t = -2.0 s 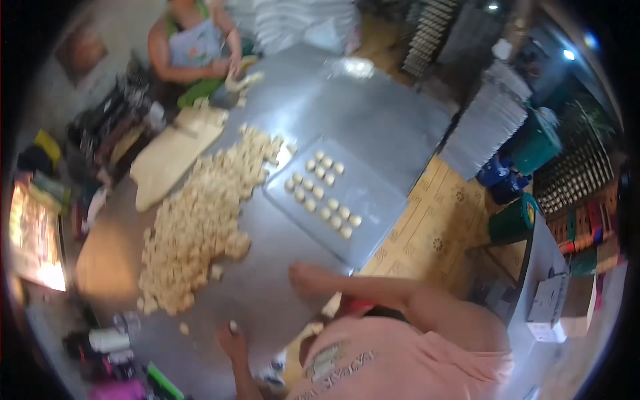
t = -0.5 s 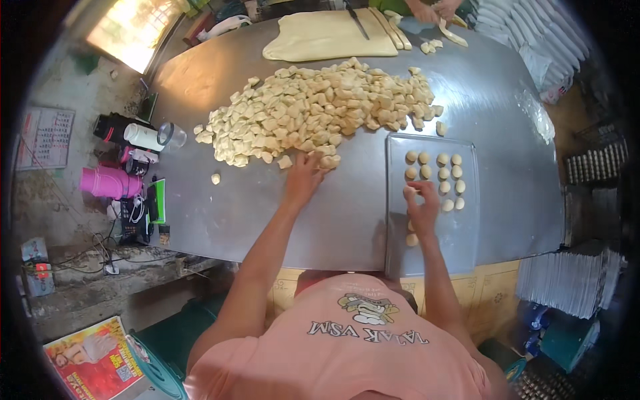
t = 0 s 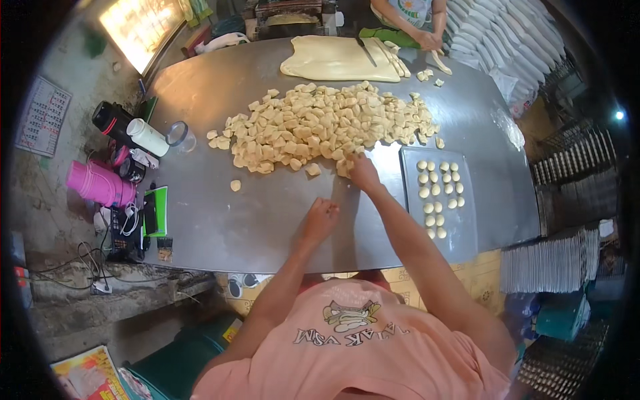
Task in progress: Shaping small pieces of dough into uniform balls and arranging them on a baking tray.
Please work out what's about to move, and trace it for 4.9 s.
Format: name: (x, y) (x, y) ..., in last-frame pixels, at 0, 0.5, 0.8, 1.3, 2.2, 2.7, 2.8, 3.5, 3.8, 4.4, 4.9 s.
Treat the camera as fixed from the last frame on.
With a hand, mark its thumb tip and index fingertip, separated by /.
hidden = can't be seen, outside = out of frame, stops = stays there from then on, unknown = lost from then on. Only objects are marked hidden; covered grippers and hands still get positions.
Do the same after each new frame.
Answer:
small dough ball: hidden (339, 172) (347, 168) (279, 210) (265, 245) (253, 257) (271, 255) (261, 215) (269, 261) (275, 247) (271, 262)
small dough ball: (352, 163) (395, 199) (389, 211) (385, 234) (390, 230) (391, 239) (377, 242) (358, 213) (380, 245) (364, 240) (371, 246)
left hand: (337, 209)/(334, 205) (345, 177)/(341, 171) (363, 180)/(359, 174) (284, 224)/(281, 215) (281, 234)/(274, 225) (261, 244)/(257, 241) (276, 241)/(272, 239) (271, 209)/(268, 206) (274, 249)/(271, 244) (283, 241)/(282, 236) (277, 249)/(274, 245)
right hand: (352, 168)/(350, 156) (405, 187)/(395, 192) (384, 204)/(387, 211) (373, 224)/(380, 224) (376, 219)/(381, 222) (378, 229)/(383, 228) (365, 233)/(370, 231) (348, 212)/(351, 209) (368, 240)/(371, 239) (351, 237)/(354, 234) (358, 243)/(360, 239)

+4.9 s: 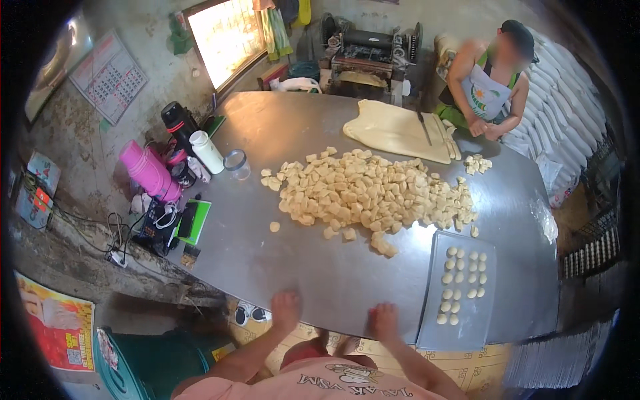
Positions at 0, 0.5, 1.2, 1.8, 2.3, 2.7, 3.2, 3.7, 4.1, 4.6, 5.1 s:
small dough ball: (285, 305) (280, 305) (300, 262) (311, 264) (471, 300) (472, 305) stops
small dough ball: (383, 318) (390, 325) (362, 292) (370, 299) (482, 299) (480, 304) stops
small dough piece: hidden hidden (390, 260) (390, 260) (390, 260) (390, 260) (358, 275) (288, 258) (308, 267) (300, 261) (304, 263)
small dough piece: hidden hidden (398, 261) (398, 261) (398, 261) (398, 261) (406, 266) (401, 279) (383, 283) (381, 280) (375, 286)
left hand: (294, 295)/(293, 291) (291, 294)/(290, 290) (312, 262)/(306, 255) (311, 269)/(314, 259) (467, 306)/(470, 299) (441, 285)/(442, 272) (366, 275)/(358, 278) (299, 256)/(295, 257) (318, 264)/(317, 262) (310, 257)/(310, 254) (314, 263)/(314, 258)
right hand: (372, 312)/(375, 308) (379, 318)/(381, 316) (352, 292)/(357, 290) (368, 306)/(368, 296) (477, 306)/(483, 298) (475, 303)/(479, 298) (399, 266)/(401, 261) (391, 272)/(397, 273) (376, 276)/(379, 275) (372, 275)/(375, 274) (368, 283)/(370, 280)

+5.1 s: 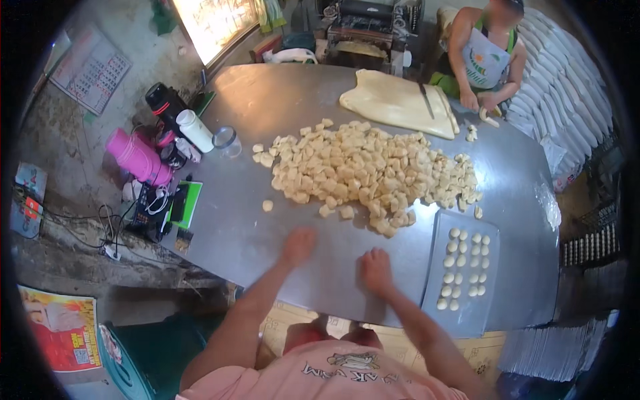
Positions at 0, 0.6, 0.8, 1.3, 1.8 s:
small dough piece: (300, 242) (283, 243) (280, 284) (293, 246) (423, 275)
small dough piece: (374, 266) (393, 278) (387, 307) (383, 277) (455, 303)
left hand: (311, 241)/(310, 237) (293, 238)/(292, 236) (291, 273)/(289, 268) (300, 251)/(297, 238) (422, 282)/(423, 275)
right hand: (367, 263)/(369, 260) (382, 274)/(385, 272) (378, 299)/(381, 298) (376, 279)/(381, 276) (452, 301)/(458, 292)

